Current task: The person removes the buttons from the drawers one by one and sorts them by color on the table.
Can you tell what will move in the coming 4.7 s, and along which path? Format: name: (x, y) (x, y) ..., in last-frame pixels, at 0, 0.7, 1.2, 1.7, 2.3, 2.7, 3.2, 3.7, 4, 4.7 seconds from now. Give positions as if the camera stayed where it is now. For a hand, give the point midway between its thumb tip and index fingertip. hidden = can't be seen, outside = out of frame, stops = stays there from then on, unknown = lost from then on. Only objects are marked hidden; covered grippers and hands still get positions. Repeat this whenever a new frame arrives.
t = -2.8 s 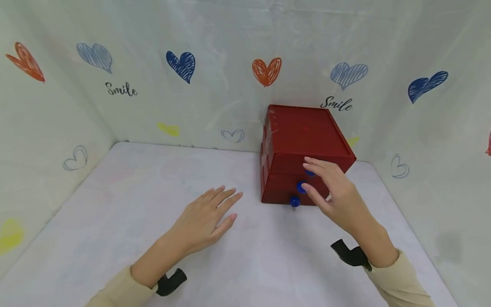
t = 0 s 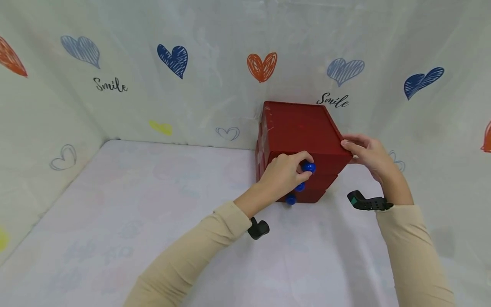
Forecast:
red drawer with blue knob: (309, 164) (310, 167) (314, 174) (317, 179) (318, 182) (320, 185) (321, 194) (322, 198) stops
left hand: (311, 169) (313, 174) (316, 186) (319, 197) (320, 203) (323, 212) (327, 228) (327, 238) (327, 245) (338, 224)

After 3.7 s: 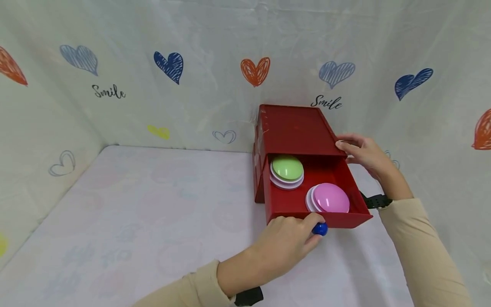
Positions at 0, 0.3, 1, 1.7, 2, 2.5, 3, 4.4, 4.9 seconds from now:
pink dome button: (328, 200) (328, 200) (328, 200) (328, 200) (328, 200) (328, 200) (328, 200) (330, 200) (324, 177)
left hand: (320, 236) (321, 243) (329, 222) (322, 194) (324, 196) (328, 197) (335, 204) (336, 211) (329, 185)

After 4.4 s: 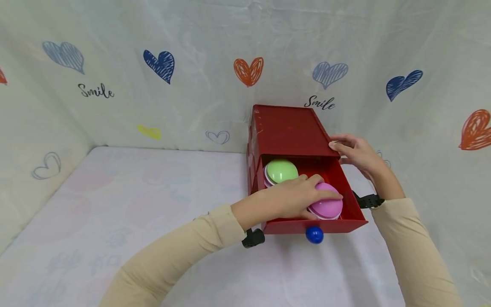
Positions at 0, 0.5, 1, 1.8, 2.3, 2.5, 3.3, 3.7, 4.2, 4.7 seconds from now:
pink dome button: (325, 202) (318, 179) (269, 160) (217, 179) (213, 187) stops
left hand: (330, 212) (324, 187) (275, 164) (220, 182) (215, 190) stops

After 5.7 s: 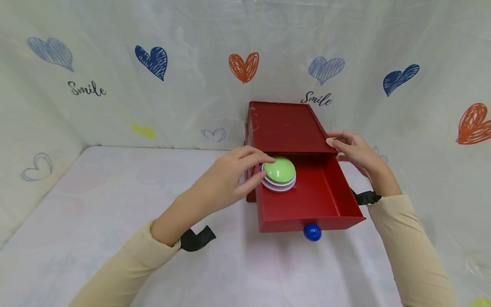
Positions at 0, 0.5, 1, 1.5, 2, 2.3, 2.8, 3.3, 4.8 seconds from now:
green dome button: (278, 173) (278, 173) (278, 173) (280, 173) (281, 174) (282, 177) (288, 178) (298, 174) (258, 164)
left hand: (266, 170) (290, 177) (291, 180) (290, 181) (291, 179) (292, 183) (299, 185) (309, 183) (265, 171)

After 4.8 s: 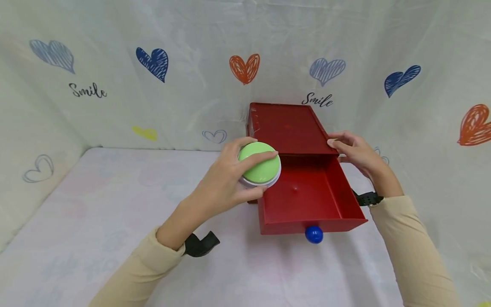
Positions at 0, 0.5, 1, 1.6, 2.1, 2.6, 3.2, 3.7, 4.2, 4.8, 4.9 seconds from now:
green dome button: (259, 165) (223, 161) (197, 164) (175, 176) (171, 184) (170, 191) stops
left hand: (266, 173) (230, 166) (202, 168) (179, 176) (175, 184) (173, 191) (175, 190) (175, 189) (175, 187) (230, 213) (247, 227)

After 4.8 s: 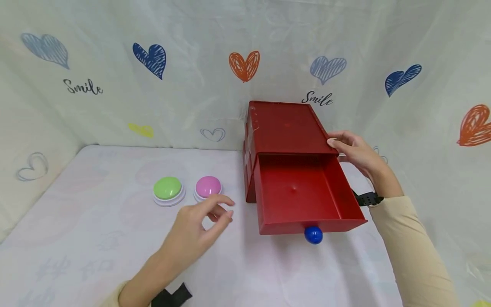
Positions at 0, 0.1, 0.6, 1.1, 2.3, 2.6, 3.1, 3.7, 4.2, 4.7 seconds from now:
red drawer with blue knob: (308, 200) (308, 200) (308, 200) (308, 200) (304, 192) (304, 189) (304, 187) (303, 182) (300, 173) (298, 167)
left hand: (229, 214) (246, 228) (305, 255) (315, 250) (309, 228) (309, 220) (311, 212) (309, 204) (303, 187) (299, 177)

